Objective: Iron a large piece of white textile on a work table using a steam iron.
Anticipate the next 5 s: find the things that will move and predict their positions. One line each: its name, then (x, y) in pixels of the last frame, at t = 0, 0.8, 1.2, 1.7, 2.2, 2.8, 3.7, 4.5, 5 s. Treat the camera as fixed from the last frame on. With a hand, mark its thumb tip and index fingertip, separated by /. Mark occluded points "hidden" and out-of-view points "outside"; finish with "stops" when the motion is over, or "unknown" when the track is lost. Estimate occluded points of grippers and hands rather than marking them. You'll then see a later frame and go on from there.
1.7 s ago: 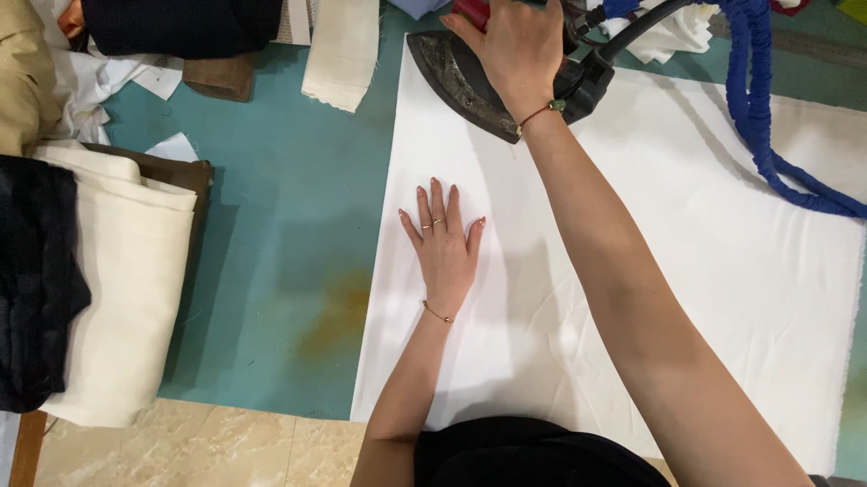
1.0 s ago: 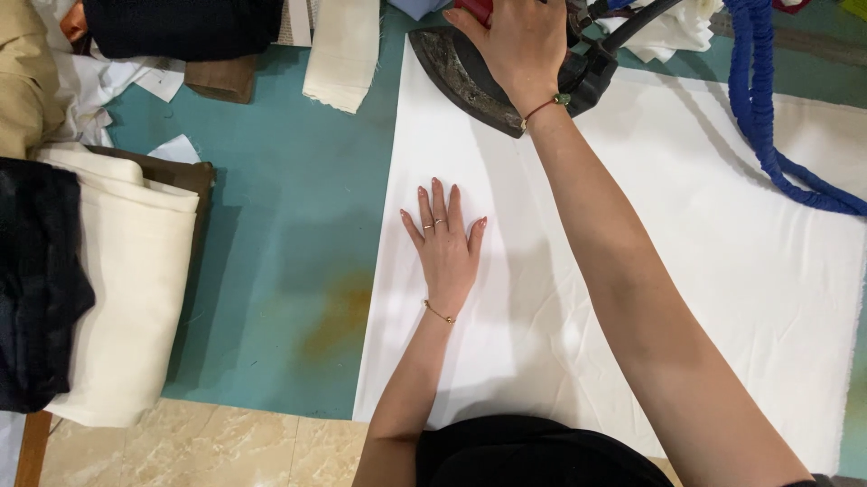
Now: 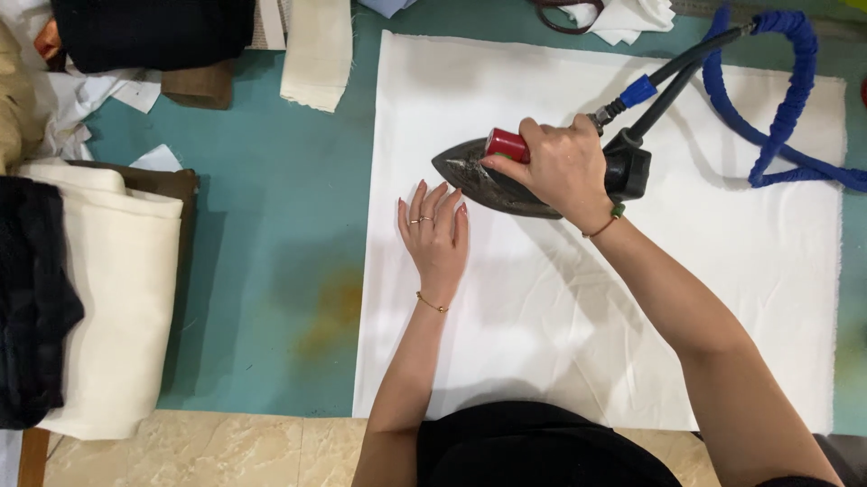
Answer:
black steam iron with red handle: (545, 169) (552, 66) (553, 58) (547, 67) (549, 136) (560, 143) (558, 142) (563, 132) (569, 108)
left hand: (461, 207)/(459, 193) (464, 208)/(461, 199) (463, 207)/(460, 198) (460, 208)/(457, 202) (483, 224)/(481, 214) (613, 301)/(614, 292) (607, 167)/(619, 108) (535, 268)/(512, 226) (486, 253)/(455, 218)
right hand: (482, 165)/(532, 150) (500, 25)/(537, 0) (500, 16)/(540, 2) (490, 34)/(539, 12) (484, 113)/(536, 104) (491, 118)/(543, 109) (496, 112)/(539, 102) (498, 101)/(549, 94) (510, 66)/(557, 62)

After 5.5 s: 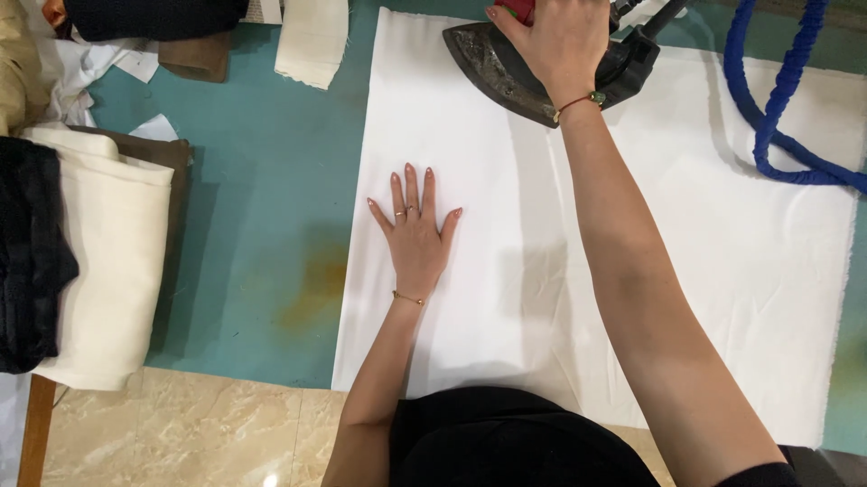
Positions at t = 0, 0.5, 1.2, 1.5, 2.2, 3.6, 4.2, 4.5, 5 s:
black steam iron with red handle: (549, 65) (545, 59) (566, 166) (566, 148) (559, 74) (504, 147) (462, 120) (464, 103) (462, 71)
left hand: (459, 211)/(429, 172) (457, 190)/(426, 153) (455, 179)/(411, 148) (454, 179)/(412, 150) (458, 185)/(423, 152) (433, 220)/(404, 196) (432, 223)/(404, 199) (453, 251)/(417, 224) (459, 265)/(421, 237)
right hand: (493, 16)/outside (489, 15)/outside (499, 155)/(553, 144) (499, 133)/(554, 122) (500, 23)/(550, 13) (436, 155)/(485, 126) (398, 75)/(445, 75) (392, 59)/(446, 51) (391, 14)/(437, 18)

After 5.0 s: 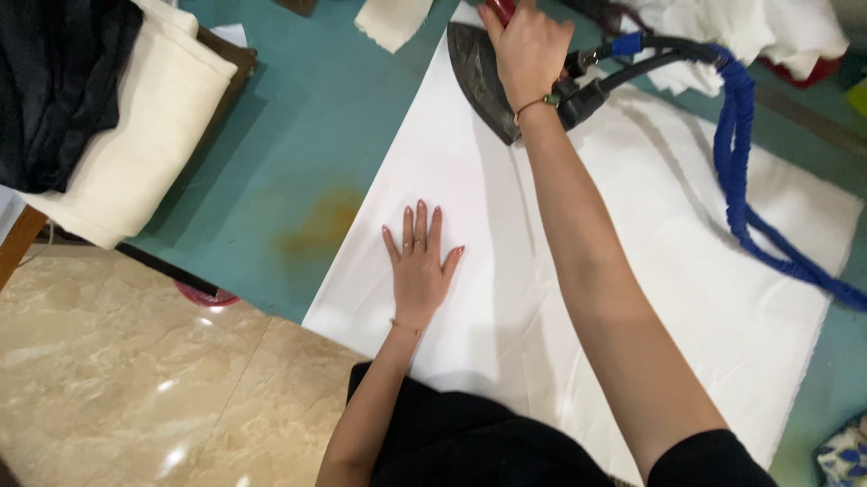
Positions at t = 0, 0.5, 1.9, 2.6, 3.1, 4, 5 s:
black steam iron with red handle: (520, 78) (524, 62) (501, 185) (486, 210) (438, 306) (481, 197) (511, 116)
left hand: (461, 248)/(435, 210) (459, 246)/(434, 208) (344, 313)/(303, 294) (295, 318)/(279, 311) (294, 326)/(276, 318) (439, 281)/(407, 250) (449, 256)/(417, 223)
right hand: (478, 7)/(515, 26) outside/(524, 4) (444, 146)/(493, 157) (425, 184)/(469, 185) (373, 315)/(420, 293) (418, 175)/(467, 177) (462, 67)/(503, 70)

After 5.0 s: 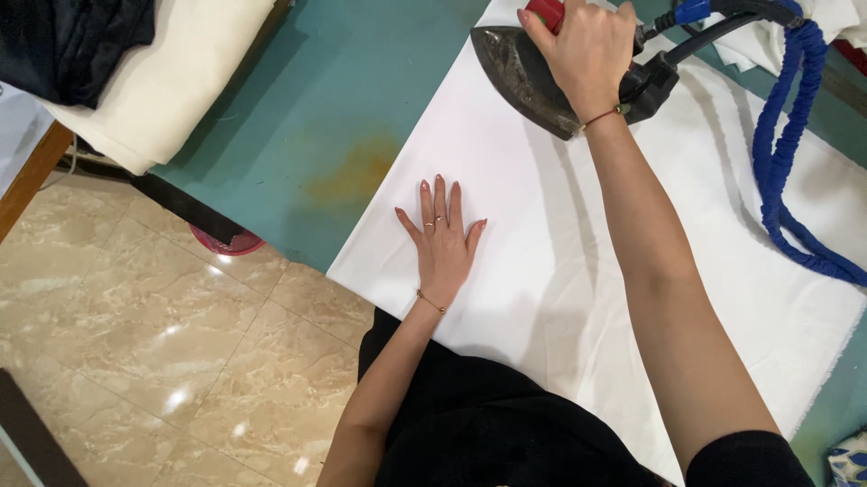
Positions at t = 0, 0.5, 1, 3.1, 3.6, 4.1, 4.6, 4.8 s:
black steam iron with red handle: (569, 76) (575, 38) hidden hidden hidden (581, 49) (551, 136) (541, 182)
left hand: (484, 221)/(454, 184) (484, 218)/(454, 182) (485, 216)/(454, 182) (485, 216)/(456, 181) (485, 216)/(456, 181) (482, 222)/(450, 186) (475, 234)/(439, 198) (427, 260)/(385, 229)
right hand: (524, 16)/(566, 23) outside/(565, 2) unknown

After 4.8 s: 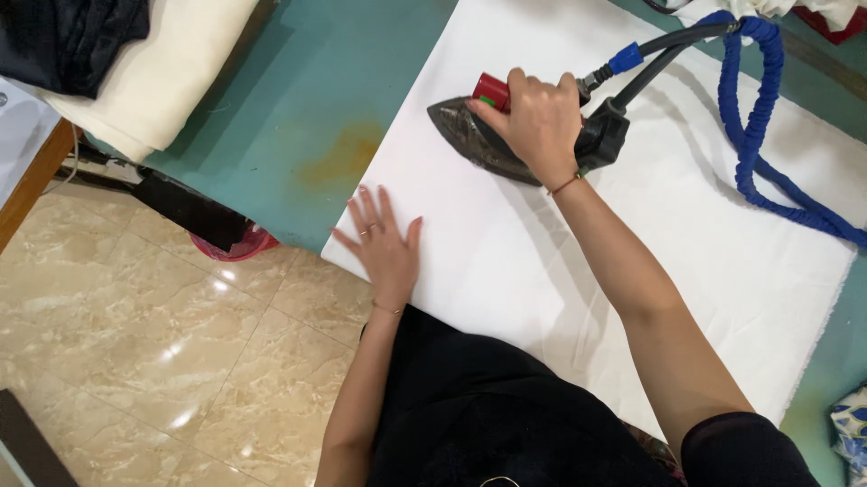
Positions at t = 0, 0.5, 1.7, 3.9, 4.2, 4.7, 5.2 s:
black steam iron with red handle: (527, 131) (520, 163) (483, 207) hidden (612, 70) (610, 94) (614, 91)
left hand: (420, 219)/(378, 189) (385, 236)/(341, 212) (384, 243)/(340, 221) (507, 225)/(487, 181) (509, 230)/(489, 187) stops
right hand: (466, 106)/(516, 107) (457, 135)/(510, 139) (417, 199)/(468, 193) unknown

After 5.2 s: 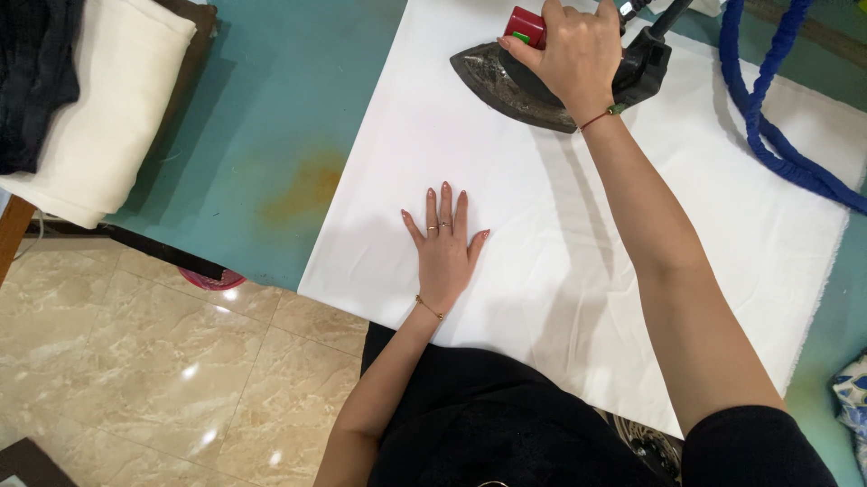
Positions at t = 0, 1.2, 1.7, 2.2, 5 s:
black steam iron with red handle: (561, 74) hidden hidden (528, 15) (562, 88)
left hand: (487, 231)/(461, 194) (499, 218)/(480, 174) (499, 215)/(478, 172) (498, 212)/(477, 170) (471, 210)/(446, 167)

